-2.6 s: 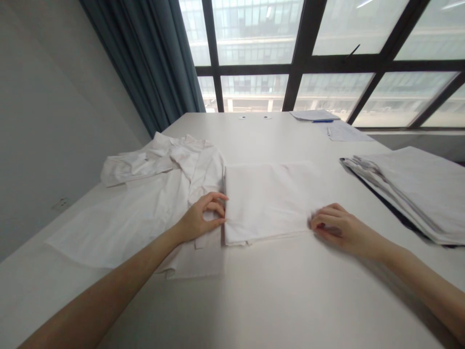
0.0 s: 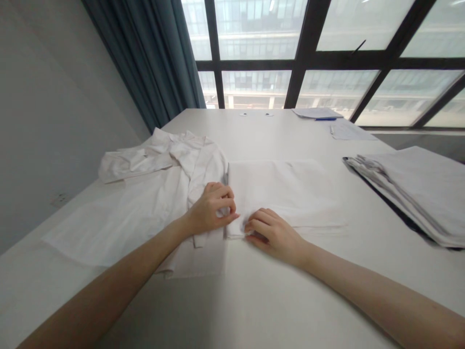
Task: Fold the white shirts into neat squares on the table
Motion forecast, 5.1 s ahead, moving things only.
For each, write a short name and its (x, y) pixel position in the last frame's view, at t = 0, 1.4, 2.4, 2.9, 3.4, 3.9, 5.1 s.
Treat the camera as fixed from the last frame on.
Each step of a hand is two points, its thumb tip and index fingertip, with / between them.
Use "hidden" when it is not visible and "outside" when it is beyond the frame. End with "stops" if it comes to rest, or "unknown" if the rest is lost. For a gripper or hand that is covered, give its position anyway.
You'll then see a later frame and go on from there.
folded white shirt: (281, 194) (281, 194) (279, 196) (278, 193) (278, 192) (278, 195) (287, 232)
left hand: (238, 214)/(232, 215) (236, 204)/(234, 210) (227, 167)/(234, 166) (231, 161)/(235, 159) (251, 171)/(246, 160) (251, 168)/(244, 165) (246, 178)/(240, 184)
right hand: (248, 236)/(246, 236) (254, 232)/(251, 237) (248, 242)/(239, 245) (253, 245)/(243, 253) (252, 252)/(240, 252) (269, 210)/(260, 196) (294, 182)/(298, 184)

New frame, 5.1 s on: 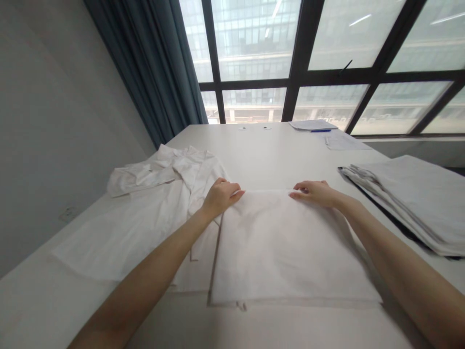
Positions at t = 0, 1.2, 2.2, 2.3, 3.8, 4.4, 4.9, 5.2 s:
folded white shirt: (285, 242) (285, 253) (289, 252) (289, 252) (287, 255) (284, 260) (282, 263) (279, 254)
left hand: (243, 190)/(238, 196) (254, 192)/(252, 198) (235, 200)/(251, 191) (237, 199)/(252, 192) (240, 200)/(243, 200) (246, 196)/(237, 208) (253, 195)/(243, 204) (252, 196)/(240, 202)
right hand: (290, 193)/(295, 195) (273, 206)/(281, 205) (280, 206)/(284, 204) (280, 206)/(283, 205) (280, 194)/(292, 206) (281, 198)/(300, 201) stops

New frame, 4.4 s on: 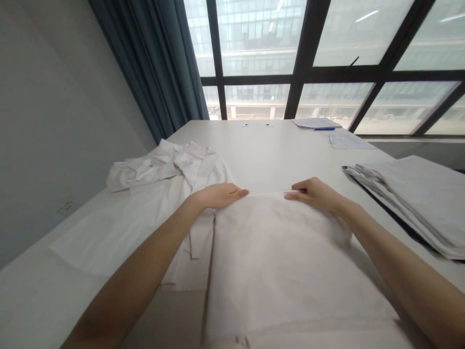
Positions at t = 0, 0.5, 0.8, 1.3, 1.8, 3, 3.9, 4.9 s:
folded white shirt: (287, 260) (284, 262) (282, 253) (280, 251) (279, 247) (275, 236) stops
left hand: (249, 193)/(239, 206) (256, 193)/(245, 202) (255, 194)/(242, 199) (253, 194)/(240, 199) (244, 189)/(228, 199) (240, 184)/(232, 187) (243, 285)/(263, 261) (246, 281)/(264, 272)
right hand: (284, 196)/(304, 200) (286, 194)/(302, 204) (286, 196)/(303, 201) (288, 191)/(293, 198) (289, 190)/(299, 199) (272, 200)/(267, 185) (306, 278)/(285, 247) (329, 236)/(323, 231)

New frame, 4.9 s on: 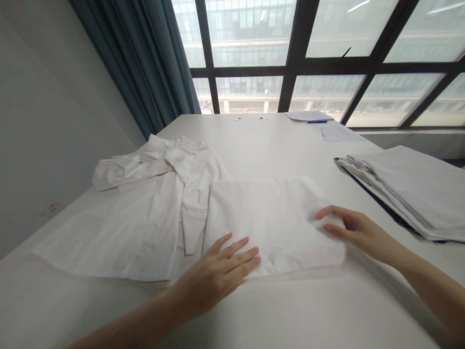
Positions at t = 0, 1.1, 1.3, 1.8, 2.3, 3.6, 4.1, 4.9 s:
left hand: (242, 273)/(260, 263) (240, 290)/(263, 280) (239, 289)/(263, 276) (241, 269)/(259, 262) (269, 246)/(269, 213) (264, 216)/(258, 191) (233, 208)/(226, 187) (231, 210)/(224, 188)
right hand: (322, 225)/(317, 221) (315, 234)/(308, 230) (299, 254)/(281, 235) (299, 268)/(282, 234) (298, 270)/(281, 234) unknown

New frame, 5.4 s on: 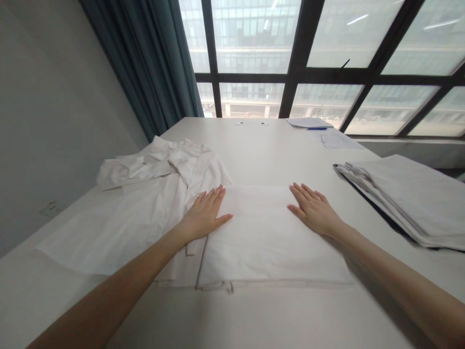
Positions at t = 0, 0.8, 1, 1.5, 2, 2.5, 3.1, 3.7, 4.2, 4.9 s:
left hand: (230, 215)/(225, 192) (268, 297)/(281, 255) (265, 288)/(285, 264) (262, 289)/(284, 279) (259, 279)/(278, 274) (260, 272)/(276, 272) (260, 260)/(269, 260) (259, 248)/(263, 250) (237, 275)/(240, 267) (237, 283)/(231, 284)
right hand: (289, 206)/(289, 188) (305, 207)/(295, 196) (295, 217)/(283, 211) (292, 221)/(278, 212) (292, 220)/(279, 212) (291, 220)/(278, 212) (291, 221)/(278, 212) (299, 259)/(287, 247) (299, 253)/(291, 254) (307, 256)/(307, 258)

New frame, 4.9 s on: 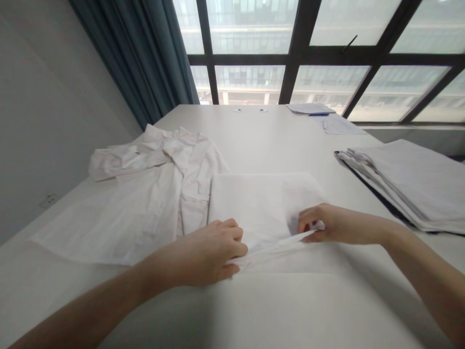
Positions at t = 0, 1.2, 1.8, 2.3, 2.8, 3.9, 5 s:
folded white shirt: (267, 219) (269, 222) (269, 224) (270, 223) (270, 223) (270, 229) (269, 230)
left hand: (234, 269)/(228, 270) (224, 273)/(217, 281) (253, 247)/(258, 226) (259, 278)/(284, 266) (262, 278)/(282, 264) (208, 191)/(219, 180) (210, 187)/(220, 182)
right hand: (305, 242)/(306, 244) (335, 264)/(327, 267) (283, 215)/(270, 208) (279, 215)/(268, 205) (290, 202)/(283, 187) (284, 223)/(268, 205) (276, 228)/(265, 209)

